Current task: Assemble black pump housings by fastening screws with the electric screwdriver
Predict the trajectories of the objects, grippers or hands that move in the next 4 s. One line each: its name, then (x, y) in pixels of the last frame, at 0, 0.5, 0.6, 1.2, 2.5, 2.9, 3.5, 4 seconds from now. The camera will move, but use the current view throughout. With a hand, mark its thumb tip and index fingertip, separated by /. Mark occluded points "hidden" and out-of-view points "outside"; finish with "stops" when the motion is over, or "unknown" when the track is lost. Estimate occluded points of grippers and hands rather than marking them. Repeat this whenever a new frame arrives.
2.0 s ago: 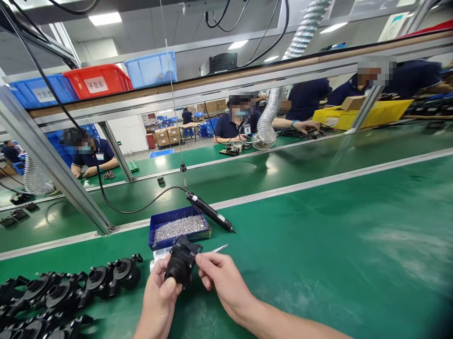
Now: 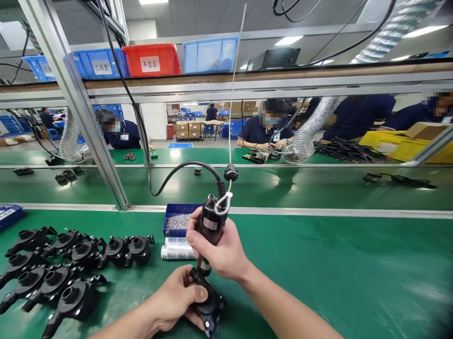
black electric screwdriver: (210, 231) (206, 237) (207, 239) (207, 238) (201, 260) (199, 271) (199, 257) (211, 237)
black pump housing: (205, 301) (206, 302) (207, 302) (208, 303) hidden hidden (193, 307) (202, 302)
right hand: (186, 233)/(193, 221) (178, 248)/(188, 240) (178, 250)/(190, 242) (189, 251)/(191, 244) (178, 288)/(180, 273) (171, 302)/(185, 291) (180, 271)/(183, 260) (186, 241)/(192, 232)

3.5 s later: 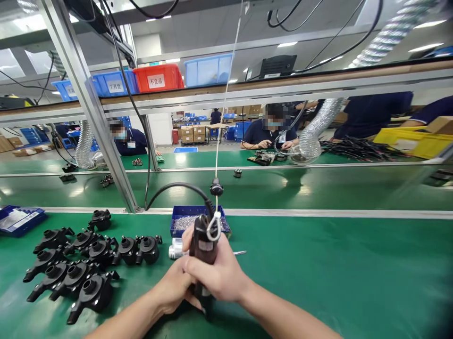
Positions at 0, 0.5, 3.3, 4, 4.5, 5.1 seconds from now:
black electric screwdriver: (203, 248) (213, 233) (229, 208) (241, 213) stops
black pump housing: (200, 299) (208, 297) (288, 245) stops
black pump housing: (94, 292) (94, 292) (171, 295) (202, 278) stops
black pump housing: (75, 278) (75, 278) (148, 286) (170, 273) stops
left hand: (209, 276)/(208, 267) (211, 288)/(211, 278) (160, 323)/(158, 285) (207, 226)/(203, 222) (201, 225)/(199, 221) (198, 257)/(196, 265)
right hand: (187, 262)/(189, 252) (192, 236)/(197, 229) (228, 215)/(226, 208) (215, 219)/(216, 220) (208, 222)/(210, 215) (211, 217)/(211, 217)

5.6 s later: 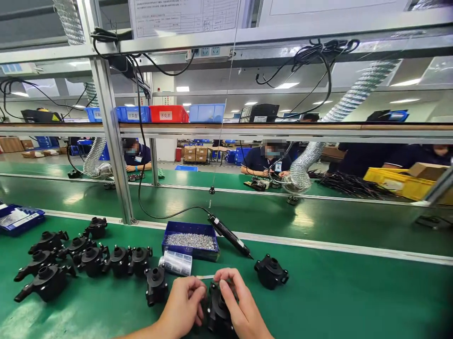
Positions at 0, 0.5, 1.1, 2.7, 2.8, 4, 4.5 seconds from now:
black electric screwdriver: (230, 235) (230, 235) (230, 235) (230, 235) (230, 235) (231, 233) (222, 241)
black pump housing: (219, 309) (218, 308) (215, 310) (197, 277) (198, 277) (205, 307) (209, 312)
left hand: (213, 285)/(206, 295) (210, 289)/(204, 298) (203, 292)/(202, 296) (196, 272)/(194, 262) (196, 273)/(194, 262) (215, 297)/(208, 297) (218, 300)/(206, 301)
right hand: (223, 279)/(218, 283) (221, 278)/(217, 285) (218, 277)/(215, 285) (209, 282)/(207, 297) (209, 282)/(205, 293) (221, 232)/(225, 227) (205, 231)/(209, 225)

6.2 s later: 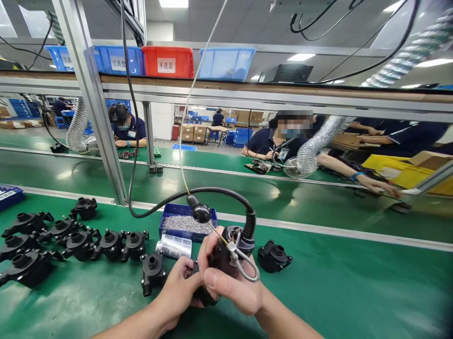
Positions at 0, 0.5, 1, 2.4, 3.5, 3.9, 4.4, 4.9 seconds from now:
black electric screwdriver: (228, 256) (228, 261) (220, 259) (220, 211) (231, 223) stops
black pump housing: (205, 287) (203, 289) hidden (225, 305) (225, 305) (225, 305) (225, 305) (210, 316)
right hand: (205, 276)/(205, 265) (206, 272)/(211, 266) (195, 267)/(210, 270) (215, 217)/(221, 217) (211, 220)/(207, 220) (207, 217)/(203, 213) (208, 244)/(205, 251) (211, 300)/(209, 310)

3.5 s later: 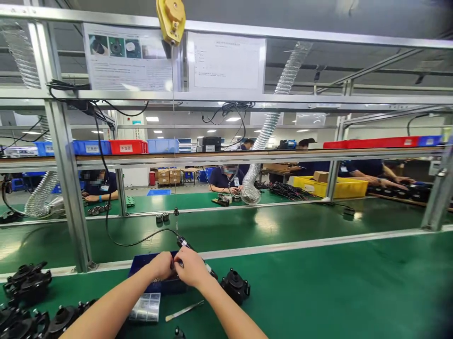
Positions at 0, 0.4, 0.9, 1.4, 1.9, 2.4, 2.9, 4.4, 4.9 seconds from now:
black pump housing: (180, 334) (180, 334) (180, 334) outside outside outside (169, 330) (160, 303) outside
left hand: (182, 264)/(179, 262) (174, 253)/(172, 255) (172, 282)/(163, 298) outside outside outside (175, 307)/(176, 318) (158, 304)/(154, 287) (174, 316)/(174, 325)
right hand: (177, 263)/(174, 264) (173, 260)/(169, 257) (165, 284)/(163, 293) outside outside outside (177, 310)/(177, 317) (179, 309)/(177, 324) (186, 268)/(188, 265)

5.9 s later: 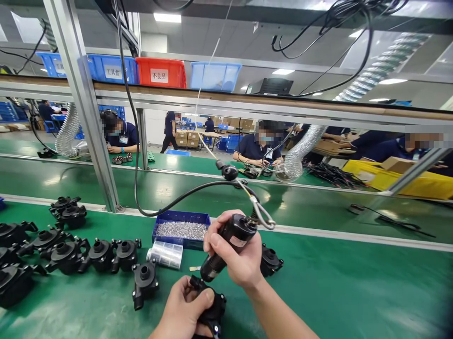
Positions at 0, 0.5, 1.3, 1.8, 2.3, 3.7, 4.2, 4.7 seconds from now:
black electric screwdriver: (226, 245) (218, 242) (230, 247) (221, 260) (220, 266) (212, 214) stops
black pump housing: (210, 306) (209, 308) (200, 291) (196, 289) (195, 289) (154, 292) hidden hidden
left hand: (212, 287)/(203, 289) (213, 286)/(202, 290) (208, 274)/(198, 272) (206, 267)/(199, 270) (207, 269)/(200, 267) (169, 295)/(168, 284) unknown
right hand: (211, 235)/(219, 224) (198, 232)/(205, 221) (209, 235)/(218, 228) (205, 257)/(209, 240) (202, 278)/(208, 259) (203, 221)/(207, 217) unknown

